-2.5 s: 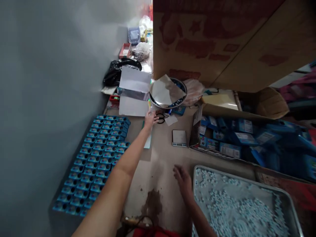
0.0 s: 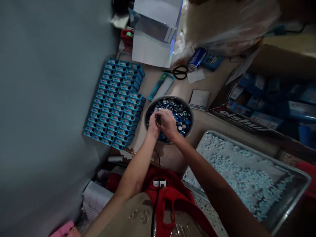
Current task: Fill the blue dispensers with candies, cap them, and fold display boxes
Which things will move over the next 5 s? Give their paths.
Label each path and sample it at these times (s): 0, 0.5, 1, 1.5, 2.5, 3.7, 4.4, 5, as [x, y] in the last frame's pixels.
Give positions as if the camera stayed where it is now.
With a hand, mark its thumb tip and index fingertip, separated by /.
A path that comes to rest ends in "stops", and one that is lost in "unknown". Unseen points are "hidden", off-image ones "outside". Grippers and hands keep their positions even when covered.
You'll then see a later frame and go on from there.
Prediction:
handful of blue caps: [159, 120] [162, 115] [146, 124] [102, 144] [114, 143] hidden [107, 140] [106, 144]
left hand: [158, 108]/[160, 110] [160, 108]/[162, 108] [140, 118]/[142, 118] [97, 141]/[99, 140] [111, 136]/[113, 135] unknown
right hand: [160, 118]/[155, 114] [177, 111]/[176, 111] [164, 135]/[164, 131] [126, 150]/[125, 152] [105, 137]/[106, 138] [112, 142]/[113, 142] [133, 140]/[134, 139] [121, 150]/[124, 147]

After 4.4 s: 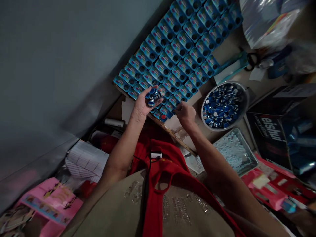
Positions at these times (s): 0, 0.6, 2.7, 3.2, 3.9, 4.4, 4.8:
handful of blue caps: [153, 97] [147, 102] [168, 95] [169, 99] [174, 93] [174, 95] [178, 102]
left hand: [151, 86]/[157, 84] [143, 93]/[148, 90] [168, 87]/[174, 84] [171, 88]/[174, 86] [175, 80]/[182, 81] [173, 83]/[180, 85] [180, 91]/[186, 92]
right hand: [176, 108]/[177, 108] [159, 115]/[162, 113] [184, 97]/[187, 94] [174, 91]/[172, 90] [188, 93]/[189, 92] [184, 88]/[183, 87] [193, 92]/[192, 92]

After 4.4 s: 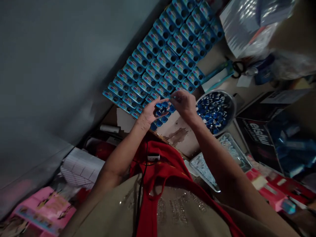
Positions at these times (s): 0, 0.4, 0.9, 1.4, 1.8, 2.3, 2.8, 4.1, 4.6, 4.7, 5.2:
handful of blue caps: [162, 109] [167, 114] [169, 107] [168, 110] [169, 104] [169, 100] [175, 96] [180, 91] [176, 86] [177, 84] [183, 89]
left hand: [160, 97]/[168, 100] [168, 104]/[173, 105] [167, 95]/[175, 98] [169, 99]/[175, 100] [170, 92]/[176, 94] [170, 90]/[175, 90] [176, 86]/[180, 86] [189, 93]/[186, 90] [184, 85]/[182, 83] [186, 85]/[183, 84] [187, 82]/[190, 82]
right hand: [171, 102]/[170, 100] [180, 106]/[179, 105] [183, 94]/[185, 97] [174, 104]/[173, 104] [188, 94]/[186, 93] [182, 91]/[183, 91] [192, 89]/[191, 88] [198, 82]/[197, 82] [192, 80]/[196, 79] [191, 82]/[192, 81] [202, 77]/[200, 76]

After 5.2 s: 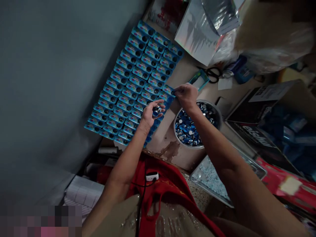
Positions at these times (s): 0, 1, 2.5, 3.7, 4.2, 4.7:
handful of blue caps: [157, 110] [157, 110] [146, 106] [142, 116] [140, 116] [141, 121]
left hand: [159, 103]/[163, 102] [158, 99]/[158, 102] [148, 101]/[148, 96] [143, 109]/[144, 105] [135, 109]/[141, 102] [142, 114]/[144, 109]
right hand: [176, 93]/[174, 92] [164, 96]/[160, 94] [146, 103]/[148, 101] [149, 110]/[146, 109] [155, 96]/[156, 94] [143, 119]/[141, 114]

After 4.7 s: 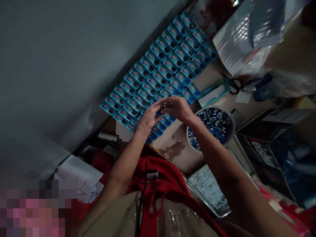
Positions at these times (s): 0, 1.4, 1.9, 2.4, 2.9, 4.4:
handful of blue caps: [160, 111] hidden [150, 113] [150, 116] [150, 121] [142, 123]
right hand: [163, 110]/[162, 104] [167, 112]/[164, 110] [167, 101]/[169, 98] [153, 116]/[155, 115] [164, 117]/[163, 116] [161, 113]/[159, 112]

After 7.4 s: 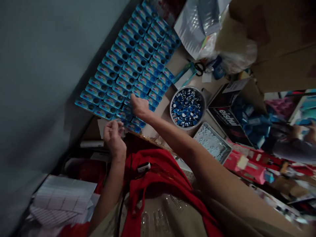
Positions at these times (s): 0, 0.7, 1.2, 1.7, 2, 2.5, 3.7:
handful of blue caps: hidden hidden [189, 107] [169, 113] [122, 128] [105, 124] [106, 128]
left hand: [116, 123]/[116, 125] [188, 103]/[189, 104] [188, 99]/[193, 99] [166, 104]/[171, 104] [113, 119]/[119, 119] [95, 119]/[100, 117] [96, 123]/[101, 119]
right hand: [134, 106]/[130, 101] [188, 111]/[186, 107] [199, 110]/[197, 105] [187, 110]/[186, 107] [139, 119]/[136, 119] [132, 118]/[131, 115] [127, 124]/[126, 120]

